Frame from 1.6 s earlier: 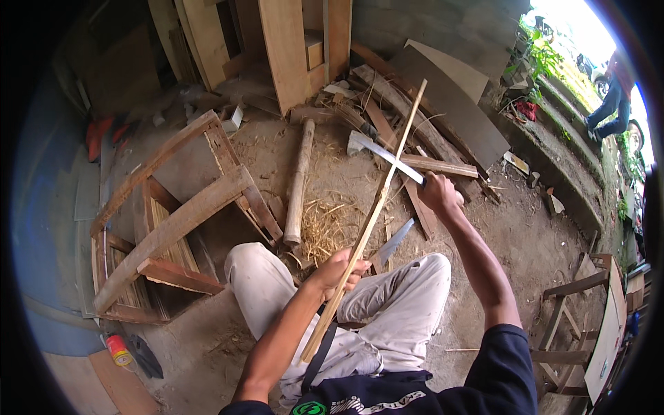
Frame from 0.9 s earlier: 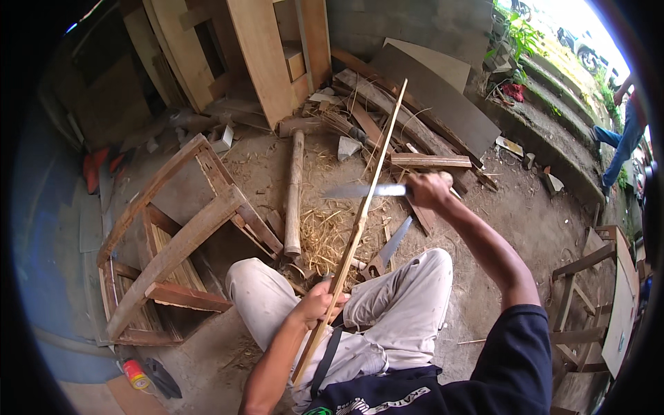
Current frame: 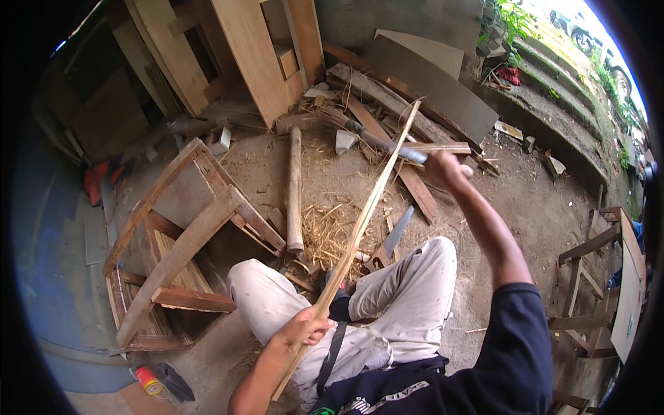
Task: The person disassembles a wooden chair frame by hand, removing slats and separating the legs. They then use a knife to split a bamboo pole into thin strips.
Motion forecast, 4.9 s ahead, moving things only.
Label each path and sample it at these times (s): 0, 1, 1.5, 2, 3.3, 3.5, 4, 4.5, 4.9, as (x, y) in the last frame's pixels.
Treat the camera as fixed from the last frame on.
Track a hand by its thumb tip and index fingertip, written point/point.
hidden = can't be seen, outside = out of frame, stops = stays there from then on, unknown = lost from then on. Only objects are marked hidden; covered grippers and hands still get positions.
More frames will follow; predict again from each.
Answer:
long split bamboo slat: (356, 239) (389, 254) (302, 233) (285, 206) (329, 226) (328, 231) (332, 238) (332, 239) (338, 230)
machete with wooden handle: (410, 155) (446, 158) (423, 177) (439, 156) (327, 252) (334, 231) (339, 213) (374, 168) (374, 194)
thin bamboo sliver: (361, 228) (396, 250) (402, 218) (349, 203) stops
left hand: (334, 323)/(324, 318) (333, 347)/(324, 341) (309, 296)/(301, 295) (296, 250)/(304, 247) (331, 262)/(339, 265) (332, 262)/(338, 263) (333, 277)/(340, 279) (325, 295)/(332, 296) (324, 309)/(332, 308)
right hand: (429, 164)/(435, 168) (442, 175)/(444, 177) (414, 183)/(419, 190) (439, 167)/(443, 165) (356, 233)/(363, 232) (357, 228)/(363, 230) (364, 213)/(371, 218) (393, 179)/(398, 184) (402, 188)/(407, 190)

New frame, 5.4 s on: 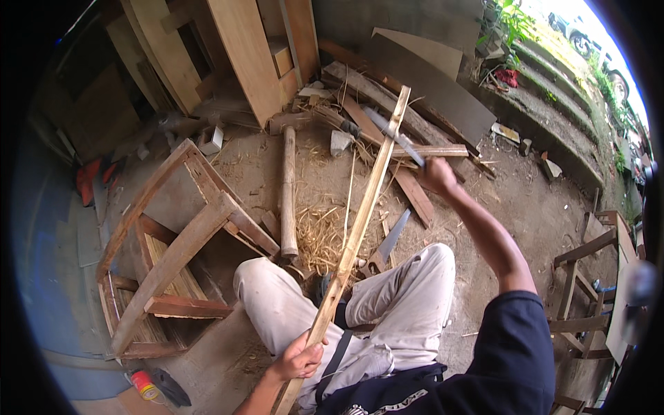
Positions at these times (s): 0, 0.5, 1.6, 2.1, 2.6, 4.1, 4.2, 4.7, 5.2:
long split bamboo slat: (356, 237) (341, 216) (329, 217) (322, 206) (320, 213) (357, 170) (356, 172) (302, 189) (208, 240)
machete with wooden handle: (408, 147) (449, 169) (332, 166) (323, 227) (322, 257) (378, 151) (371, 160) (354, 225) (345, 265)
left hand: (320, 344)/(327, 342) (313, 329)/(321, 324) (330, 289)/(348, 301) (321, 262)/(340, 282) (320, 268)/(339, 292) (312, 229)/(322, 214) (287, 186)/(307, 166) (298, 148)/(307, 165) (213, 244)/(236, 244)
right hand: (424, 171)/(427, 173) (446, 183)/(449, 194) (321, 207)/(322, 210) (356, 242)/(363, 244) (357, 247)/(359, 247) (351, 205)/(360, 208) (354, 212)/(358, 214) (349, 254)/(347, 238) (350, 269)/(354, 280)

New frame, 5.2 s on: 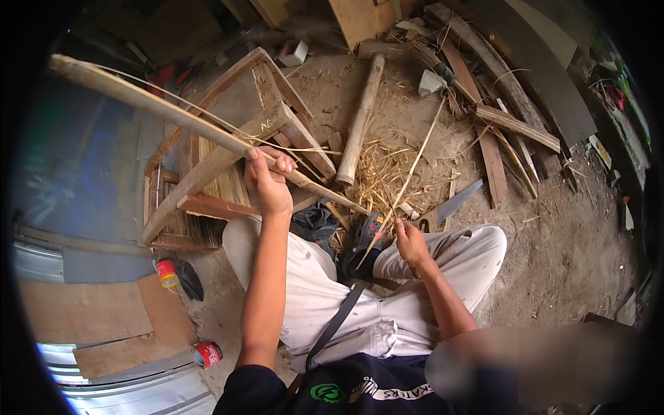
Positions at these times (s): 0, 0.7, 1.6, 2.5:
long split bamboo slat: (244, 148) (211, 181) (239, 139) (231, 141)
machete with wooden handle: (395, 213) (364, 206) (372, 202) (350, 208)
short round bamboo pole: (361, 118) (345, 109) (383, 124) (383, 124)
left hand: (247, 153)/(274, 157) (232, 188)/(256, 186) (265, 147)/(284, 153) (255, 148)/(273, 152)
right hand: (398, 219)/(399, 232) (371, 217)/(369, 240) (377, 221)/(363, 238) (353, 215)/(351, 241)

